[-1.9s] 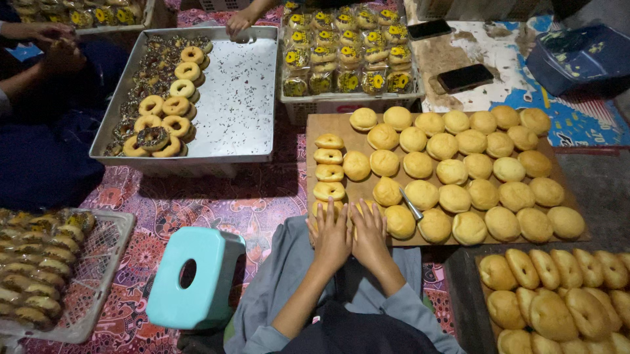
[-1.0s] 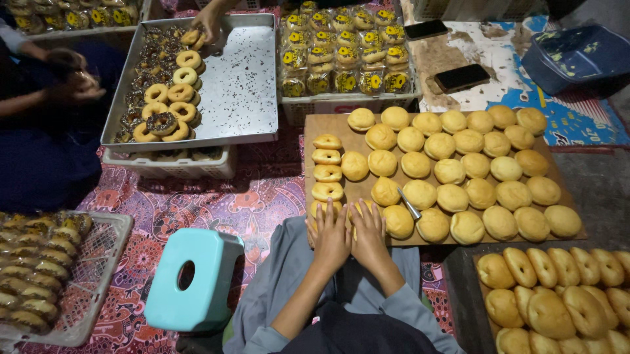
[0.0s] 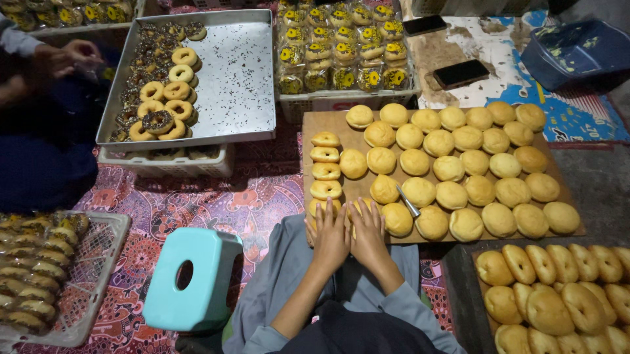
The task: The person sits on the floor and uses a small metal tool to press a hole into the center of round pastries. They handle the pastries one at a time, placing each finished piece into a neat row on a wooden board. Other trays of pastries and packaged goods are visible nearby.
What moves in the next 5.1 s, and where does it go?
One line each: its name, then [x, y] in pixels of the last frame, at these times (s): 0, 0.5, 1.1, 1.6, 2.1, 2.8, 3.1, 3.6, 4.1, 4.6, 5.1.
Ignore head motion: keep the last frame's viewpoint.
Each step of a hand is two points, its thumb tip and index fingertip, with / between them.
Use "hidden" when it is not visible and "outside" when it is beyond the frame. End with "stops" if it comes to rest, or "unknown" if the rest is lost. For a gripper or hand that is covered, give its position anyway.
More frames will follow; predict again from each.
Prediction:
small metal hole tool: [409, 203] [409, 203] [405, 198] [402, 195] [359, 208] [331, 227] [331, 223] [329, 232] [331, 225] [329, 214] [334, 217]
round golden pastry: [353, 163] [353, 163] [353, 163] [359, 160] [315, 201] [291, 218] [288, 209] [293, 215] [299, 224] [296, 227] [310, 225]
left hand: [347, 227]/[345, 204] [348, 228]/[345, 205] [355, 167]/[350, 153] [365, 163]/[360, 152] [303, 192]/[304, 183] [278, 212]/[276, 196] [269, 208]/[268, 201] [276, 206]/[275, 198] [302, 219]/[298, 202] [292, 214]/[289, 203] [297, 205]/[302, 200]
right hand: [347, 228]/[350, 203] [348, 229]/[351, 203] [390, 209]/[401, 184] [405, 206]/[410, 205] [353, 209]/[360, 201] [332, 224]/[336, 223] [335, 227]/[336, 221] [335, 231]/[336, 227] [328, 209]/[331, 216] [326, 199]/[322, 202] [327, 201]/[326, 205]

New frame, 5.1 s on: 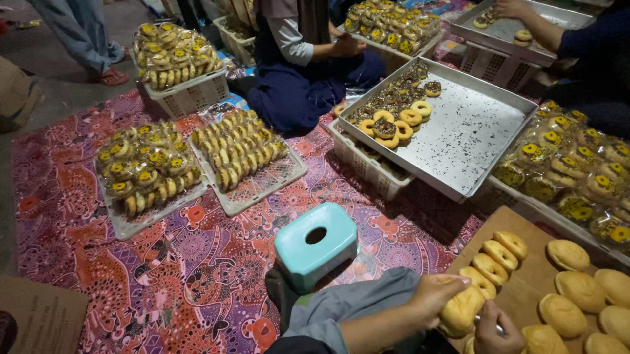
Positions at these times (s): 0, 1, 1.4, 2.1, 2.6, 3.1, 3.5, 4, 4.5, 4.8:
small metal hole tool: [492, 325] [492, 328] [490, 340] outside outside outside outside outside outside outside
round golden pastry: [462, 309] [459, 306] [463, 320] [496, 353] [515, 326] stops
round golden pastry: [542, 341] [542, 341] [542, 341] [542, 341] [542, 341] outside [527, 341] [493, 353] outside [506, 353]
left hand: [467, 283]/[471, 283] [465, 290]/[467, 281] [462, 299]/[466, 296] [503, 344]/[501, 334] [502, 336]/[533, 332] outside/[555, 335] [530, 318]/[538, 322] [510, 341]/[512, 345] [504, 339]/[509, 342] [509, 328]/[515, 331]
right hand: [490, 305]/[483, 306] [492, 307]/[480, 307] [486, 321]/[480, 320] outside outside outside outside outside [528, 353]/outside [538, 344]/[533, 352]

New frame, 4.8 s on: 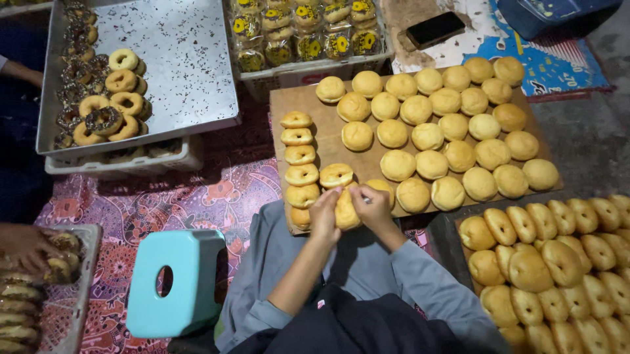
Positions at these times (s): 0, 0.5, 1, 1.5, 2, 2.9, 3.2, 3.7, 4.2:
small metal hole tool: [364, 199] [395, 166] [407, 174] [387, 168] [372, 172] [376, 159] [394, 142] [431, 159] [411, 143]
round golden pastry: [348, 207] [339, 151] [333, 154] stops
round golden pastry: [356, 136] [356, 136] [363, 139] [349, 163] [351, 174] [356, 162] [341, 132] [332, 135] [332, 135]
round golden pastry: [353, 107] [353, 107] [353, 107] [353, 107] [353, 107] [353, 107] [353, 107] [358, 111] [376, 120]
left hand: [336, 189]/[342, 185] [340, 167]/[345, 138] [371, 145]/[354, 123] [339, 146]/[347, 141] [351, 157]/[354, 154] [367, 168]/[361, 151] [339, 147]/[351, 118] [354, 111]/[341, 114] [369, 119]/[365, 108]
right hand: [353, 186]/[356, 193] [407, 152]/[405, 153] [416, 160]/[414, 172] [387, 163]/[391, 165] [369, 159]/[369, 161] [367, 147]/[373, 159] [404, 128]/[403, 137] [442, 146]/[439, 155] [412, 143]/[413, 145]

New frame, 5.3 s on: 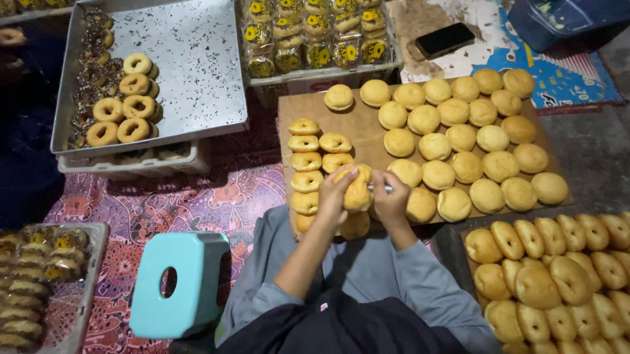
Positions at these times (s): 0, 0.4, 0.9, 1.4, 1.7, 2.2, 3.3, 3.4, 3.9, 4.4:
small metal hole tool: [380, 188] [380, 182] [382, 166] [417, 163] [435, 178] [434, 196] [382, 223] [381, 222] [388, 221] [405, 222]
round golden pastry: [356, 187] [354, 186] [362, 169] [340, 127] stops
round golden pastry: [382, 209] [382, 209] [382, 209] [382, 209] [382, 209] [399, 210] [354, 220] [357, 218] [364, 221] [378, 222]
left hand: [355, 173]/[355, 165] [354, 168]/[359, 167] [366, 190]/[361, 150] [341, 137]/[349, 120] [353, 136]/[356, 125] [406, 216]/[396, 187] [351, 204]/[356, 198] [351, 206]/[354, 197] [358, 206]/[362, 201] [381, 210]/[383, 202]
right hand: [376, 173]/[374, 175] [371, 169]/[372, 179] [374, 153]/[378, 163] [428, 147]/[427, 157] [448, 164]/[444, 175] [437, 194]/[436, 195] [373, 210]/[372, 213] [375, 208]/[376, 211] [381, 207]/[382, 212] [399, 206]/[400, 215]

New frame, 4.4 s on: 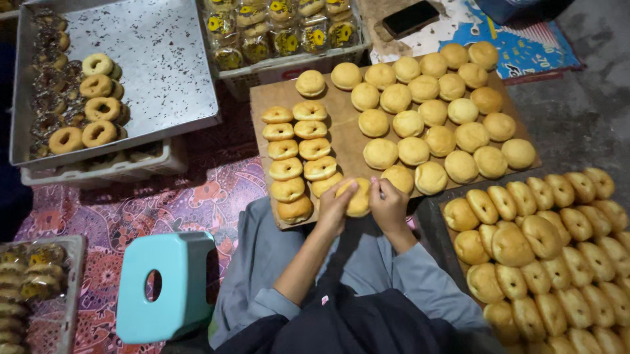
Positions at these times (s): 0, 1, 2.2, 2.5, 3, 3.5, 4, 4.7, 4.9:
small metal hole tool: [380, 193] [442, 181] [346, 197] [351, 196] [360, 187] [384, 181] [446, 197] [457, 195] [429, 194]
round golden pastry: [355, 197] [362, 184] stops
round golden pastry: [310, 84] [313, 79] [320, 187] [325, 199] [335, 195] [362, 180] [365, 172] [357, 167] [357, 167]
round golden pastry: [398, 180] [398, 180] [398, 180] [398, 180] [398, 180] [398, 180] [398, 180] [412, 192] [384, 183]
left hand: [356, 184]/[358, 177] [319, 79]/[308, 78] [327, 180]/[323, 167] [326, 183]/[329, 178] [324, 180]/[332, 177] [361, 192]/[361, 164] [360, 178]/[363, 161] [414, 202]/[411, 177] [383, 168]/[387, 162]
right hand: [373, 178]/[375, 186] [454, 168]/[449, 177] [332, 184]/[339, 189] [343, 182]/[344, 193] [348, 176]/[350, 185] [391, 164]/[394, 171] [461, 182]/[455, 192] [470, 185]/[464, 193] [432, 192]/[433, 193]

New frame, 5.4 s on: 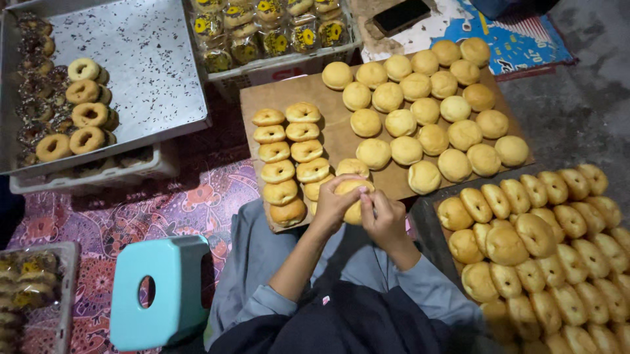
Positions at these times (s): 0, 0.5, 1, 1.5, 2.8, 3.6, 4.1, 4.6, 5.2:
small metal hole tool: [372, 206] [374, 193] [376, 181] [428, 169] [381, 189] [376, 182] [385, 163] [427, 163] [429, 146]
round golden pastry: [353, 200] [351, 196] [354, 187] [346, 148] stops
round golden pastry: [373, 153] [373, 153] [373, 153] [373, 153] [354, 182] [353, 191] [360, 159] [343, 132] [340, 130]
round golden pastry: [365, 122] [365, 122] [365, 122] [365, 122] [365, 122] [365, 122] [365, 122] [365, 122] [387, 124]
left hand: [362, 186]/[361, 177] [355, 181]/[357, 176] [366, 180]/[357, 166] [343, 164]/[355, 141] [361, 168]/[361, 163] [353, 170]/[358, 168] [361, 176]/[367, 139] [349, 140]/[350, 127] [386, 123]/[384, 108]
right hand: [363, 195]/[368, 202] [368, 178]/[370, 182] [367, 167]/[369, 173] [442, 155]/[438, 164] [375, 177]/[375, 181] [362, 173]/[361, 179] [393, 150]/[395, 157] [439, 149]/[436, 160] [429, 144]/[435, 144]

